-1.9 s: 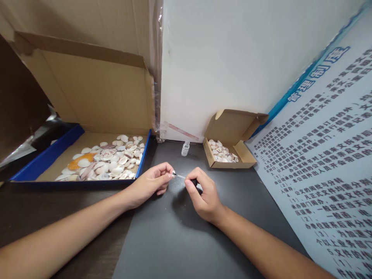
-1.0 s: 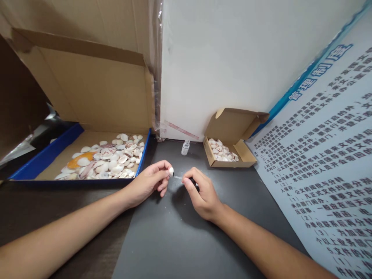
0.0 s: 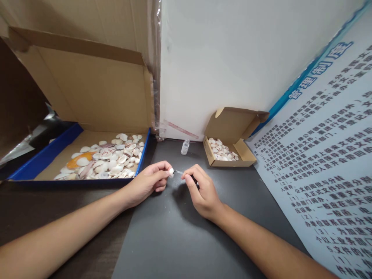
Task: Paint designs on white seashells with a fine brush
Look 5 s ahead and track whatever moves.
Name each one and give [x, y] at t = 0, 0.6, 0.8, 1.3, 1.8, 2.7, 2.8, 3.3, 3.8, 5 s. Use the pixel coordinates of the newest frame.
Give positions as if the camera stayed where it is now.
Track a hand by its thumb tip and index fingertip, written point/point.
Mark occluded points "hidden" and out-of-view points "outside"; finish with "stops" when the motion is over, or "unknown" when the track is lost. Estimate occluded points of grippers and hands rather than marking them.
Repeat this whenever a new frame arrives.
right hand: [187, 177]/[183, 183] [186, 181]/[183, 187] [186, 180]/[181, 183] [185, 180]/[181, 186] [187, 179]/[182, 184] [187, 180]/[181, 186] [187, 181]/[182, 186] [189, 178]/[184, 183] [189, 177]/[183, 182] [188, 186]/[183, 189]

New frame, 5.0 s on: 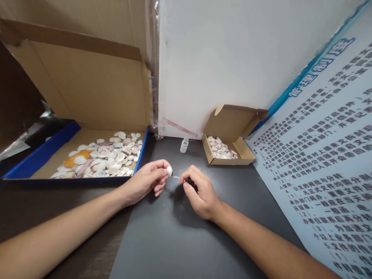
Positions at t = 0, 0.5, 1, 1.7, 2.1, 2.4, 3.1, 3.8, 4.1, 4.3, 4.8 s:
fine brush with black cap handle: [185, 180] [186, 178] [186, 177] [185, 176] [188, 174] [190, 180] [186, 173] [187, 171] [190, 172] [187, 178] [184, 167]
right hand: [186, 184]/[182, 188] [189, 181]/[185, 185] [190, 182]/[185, 185] [191, 183]/[185, 185] [191, 180]/[185, 180] [192, 187]/[186, 184] [190, 176]/[183, 178] [192, 170]/[187, 174] [195, 174]/[189, 177] [194, 180]/[186, 183] [190, 162]/[184, 170]

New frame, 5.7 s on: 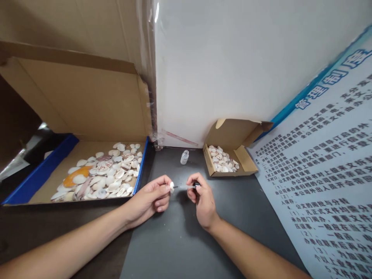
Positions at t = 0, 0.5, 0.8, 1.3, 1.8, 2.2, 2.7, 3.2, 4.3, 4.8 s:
fine brush with black cap handle: [187, 187] [185, 186] [186, 188] [185, 187] [181, 193] [179, 195] [178, 194] [178, 191] [180, 191] [182, 189]
left hand: [174, 186]/[169, 189] [172, 182]/[169, 187] [171, 183]/[170, 187] [171, 183]/[169, 188] [168, 181]/[164, 189] [166, 178]/[159, 187] [167, 180]/[160, 188] [169, 181]/[161, 187] [169, 181]/[163, 188] [170, 181]/[165, 187]
right hand: [194, 184]/[188, 186] [192, 187]/[186, 191] [192, 188]/[187, 193] [191, 189]/[186, 194] [185, 200]/[178, 204] [179, 200]/[173, 205] [176, 198]/[168, 205] [177, 195]/[170, 203] [179, 193]/[174, 203] [183, 191]/[180, 202]

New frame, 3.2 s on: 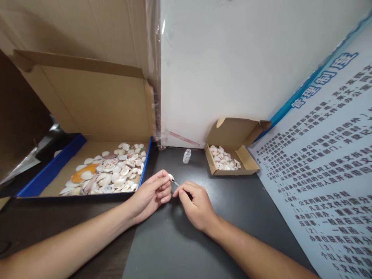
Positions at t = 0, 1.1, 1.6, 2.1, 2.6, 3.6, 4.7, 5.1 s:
small white seashell: [171, 177] [172, 178] [172, 179] [171, 183] stops
left hand: [172, 178]/[165, 183] [173, 178]/[166, 184] [173, 178]/[168, 183] [174, 178]/[167, 188] [174, 180]/[169, 188] [176, 180]/[169, 189] [175, 178]/[169, 187] [176, 179]/[170, 186]
right hand: [181, 191]/[173, 200] [182, 190]/[177, 199] [186, 188]/[183, 198] [186, 189]/[186, 201] [187, 190]/[188, 202] [189, 185]/[190, 195] [188, 184]/[187, 194] [187, 185]/[187, 194]

